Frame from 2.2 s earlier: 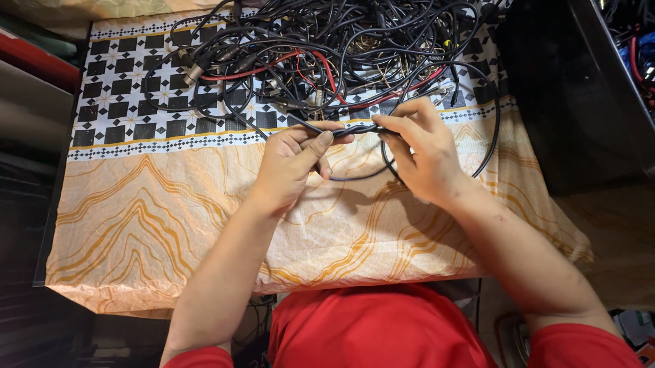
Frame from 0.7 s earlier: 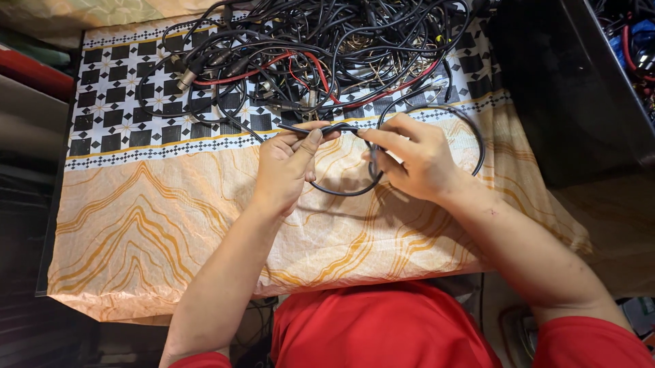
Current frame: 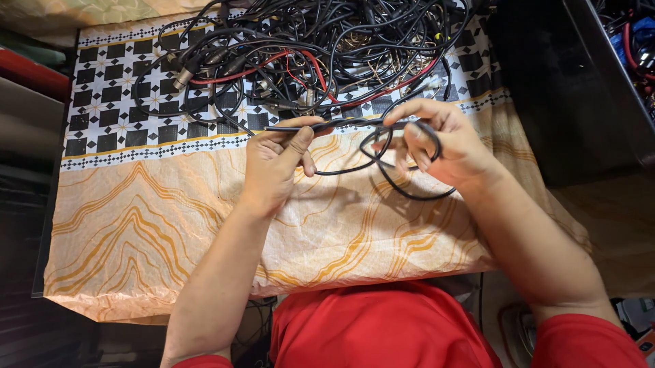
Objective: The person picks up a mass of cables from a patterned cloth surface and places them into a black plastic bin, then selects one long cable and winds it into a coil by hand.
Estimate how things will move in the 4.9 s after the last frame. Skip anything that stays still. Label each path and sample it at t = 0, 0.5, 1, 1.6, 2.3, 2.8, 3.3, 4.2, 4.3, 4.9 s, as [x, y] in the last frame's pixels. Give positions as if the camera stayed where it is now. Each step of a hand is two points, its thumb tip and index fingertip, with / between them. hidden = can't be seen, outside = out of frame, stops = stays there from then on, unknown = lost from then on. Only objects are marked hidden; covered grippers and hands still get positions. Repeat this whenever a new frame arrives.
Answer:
long black cable: [350, 122] [345, 123] [320, 112] [301, 104] [319, 115] [327, 115] [304, 108] [286, 86] [280, 79] [301, 89]
left hand: [308, 131]/[317, 121] [290, 125]/[300, 121] [266, 115]/[276, 113] [236, 107]/[246, 104] [277, 119]/[287, 116] [287, 121]/[298, 118] [251, 112]/[261, 107] [217, 108]/[226, 101] [203, 107]/[211, 100] [220, 111]/[227, 102]
right hand: [413, 128]/[394, 118] [424, 122]/[421, 83] [450, 79]/[451, 76] [471, 65]/[477, 78] [383, 163]/[385, 133] [347, 176]/[346, 157] [378, 174]/[363, 167] [497, 107]/[493, 90] [507, 106]/[510, 64] [382, 169]/[380, 130]

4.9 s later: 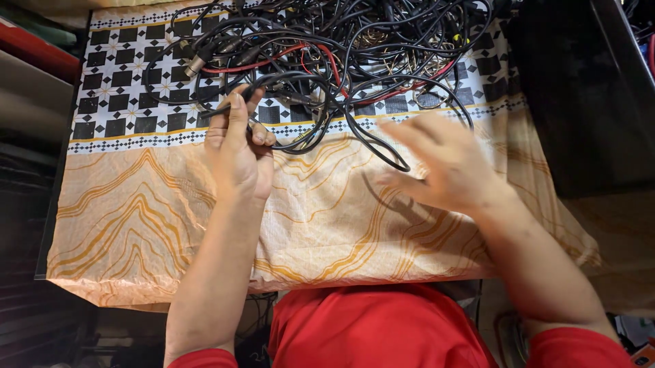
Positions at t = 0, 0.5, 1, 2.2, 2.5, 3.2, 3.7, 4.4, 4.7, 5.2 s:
long black cable: [317, 81] [287, 74] [298, 65] [331, 102] [333, 97] [355, 114] [364, 122] [360, 129] [362, 137] [364, 130]
left hand: [234, 99]/[241, 90] [200, 95]/[208, 87] [159, 96]/[163, 88] [259, 101]/[271, 96] [258, 100]/[269, 94] [297, 116]/[309, 109] [303, 119]/[317, 112] [320, 141]/[316, 133] [318, 144]/[316, 135] [326, 149]/[325, 137]
right hand: [396, 167]/[398, 128] [486, 77]/[479, 79] [530, 66]/[594, 50] [418, 141]/[429, 106] [446, 103]/[460, 95] [435, 104]/[439, 77] [472, 88]/[486, 50] [400, 141]/[389, 121] [410, 142]/[396, 131] [407, 142]/[399, 122]

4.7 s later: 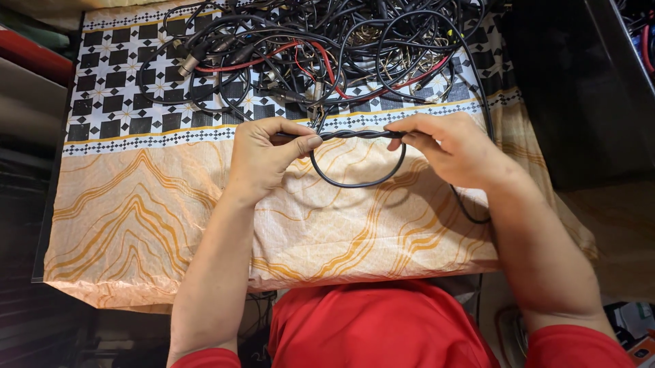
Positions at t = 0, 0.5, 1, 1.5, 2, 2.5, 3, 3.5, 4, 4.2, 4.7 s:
long black cable: [358, 134] [360, 127] [360, 136] [359, 147] [369, 147] [369, 158] [362, 140] [363, 140] [361, 134] [360, 131] [368, 99]
left hand: [315, 141]/[313, 133] [323, 147]/[321, 135] [311, 133]/[336, 144] [353, 159]/[357, 137] [352, 154]/[363, 135] [356, 158]/[368, 153] [349, 150]/[356, 120] [347, 147]/[359, 122] [341, 134]/[355, 120] [341, 133]/[356, 121] [357, 149]/[372, 141]
right hand: [406, 138]/[392, 127] [403, 138]/[395, 118] [397, 137]/[397, 122] [382, 155]/[376, 136] [388, 153]/[376, 138] [383, 155]/[372, 148] [382, 141]/[378, 129] [381, 151]/[380, 133] [382, 151]/[371, 145] [374, 155]/[370, 142] [394, 129]/[389, 112]

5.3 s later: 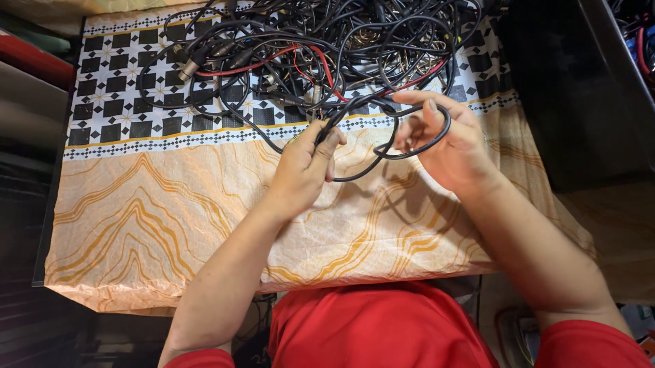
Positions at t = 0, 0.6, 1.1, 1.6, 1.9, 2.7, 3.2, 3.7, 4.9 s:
long black cable: [360, 101] [330, 95] [319, 81] [316, 84] [308, 78] [331, 79] [272, 60] [304, 70] [367, 103]
left hand: [336, 136]/[341, 143] [280, 105]/[292, 113] [255, 102]/[270, 108] [251, 105]/[264, 108] [249, 107]/[265, 112] [289, 116]/[306, 128] [226, 106]/[245, 113] [254, 112]/[272, 119] [326, 141]/[339, 150]
right hand: [431, 105]/[400, 102] [403, 134]/[388, 112] [461, 79]/[453, 75] [462, 87]/[480, 69] [455, 95]/[466, 64] [353, 163]/[359, 134] [394, 182]/[372, 174] [453, 113]/[446, 104] [405, 124]/[405, 105]

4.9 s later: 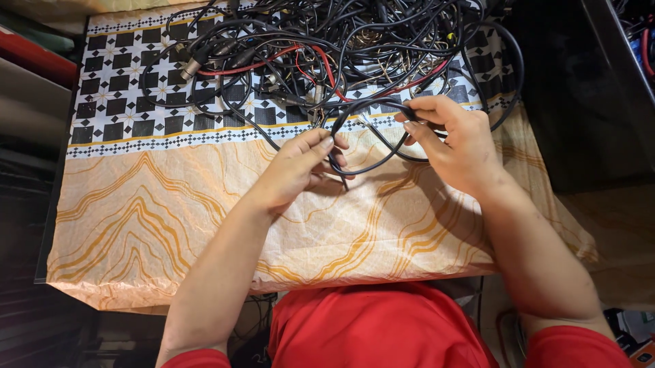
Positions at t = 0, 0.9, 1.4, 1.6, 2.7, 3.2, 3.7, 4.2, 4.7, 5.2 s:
long black cable: [370, 102] [365, 152] [364, 162] [365, 151] [367, 154] [371, 154] [372, 145] [365, 135] stops
left hand: [328, 140]/[342, 149] [355, 163]/[362, 148] [358, 174]/[361, 157] [352, 159]/[354, 149] [368, 177]/[365, 133] [358, 167]/[365, 145] [353, 152]/[354, 137] [347, 147]/[343, 135] [348, 146]/[350, 138] [352, 145]/[351, 142]
right hand: [408, 124]/[409, 105] [389, 153]/[380, 142] [381, 160]/[371, 153] [379, 152]/[384, 146] [378, 152]/[373, 135] [381, 154]/[381, 139] [385, 156]/[379, 127] [391, 148]/[384, 145] [389, 148]/[386, 136] [393, 145]/[394, 140]

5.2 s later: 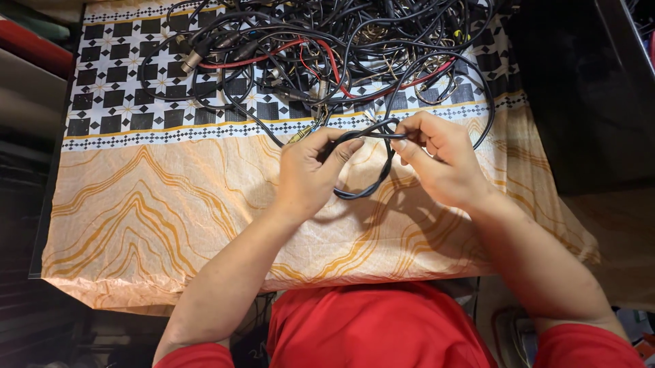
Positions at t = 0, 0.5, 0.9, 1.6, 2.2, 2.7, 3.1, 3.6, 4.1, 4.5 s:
long black cable: [368, 132] [381, 135] [379, 143] [356, 75] [355, 76] [363, 75] [343, 85] [327, 75] [309, 79] [307, 82]
left hand: [356, 143]/[354, 140] [376, 177]/[375, 145] [388, 183]/[384, 134] [320, 128]/[333, 139] [348, 140]/[320, 139] [350, 144]/[325, 134] [306, 113]/[302, 111] [274, 107]/[273, 105] [250, 106]/[256, 101] [245, 104]/[251, 94]
right hand: [397, 144]/[398, 139] [410, 131]/[413, 120] [403, 135]/[407, 129] [398, 136]/[390, 141] [393, 141]/[386, 140] [427, 117]/[403, 126] [406, 156]/[397, 138] [466, 91]/[465, 75] [481, 73]/[481, 67] [503, 67]/[507, 76]

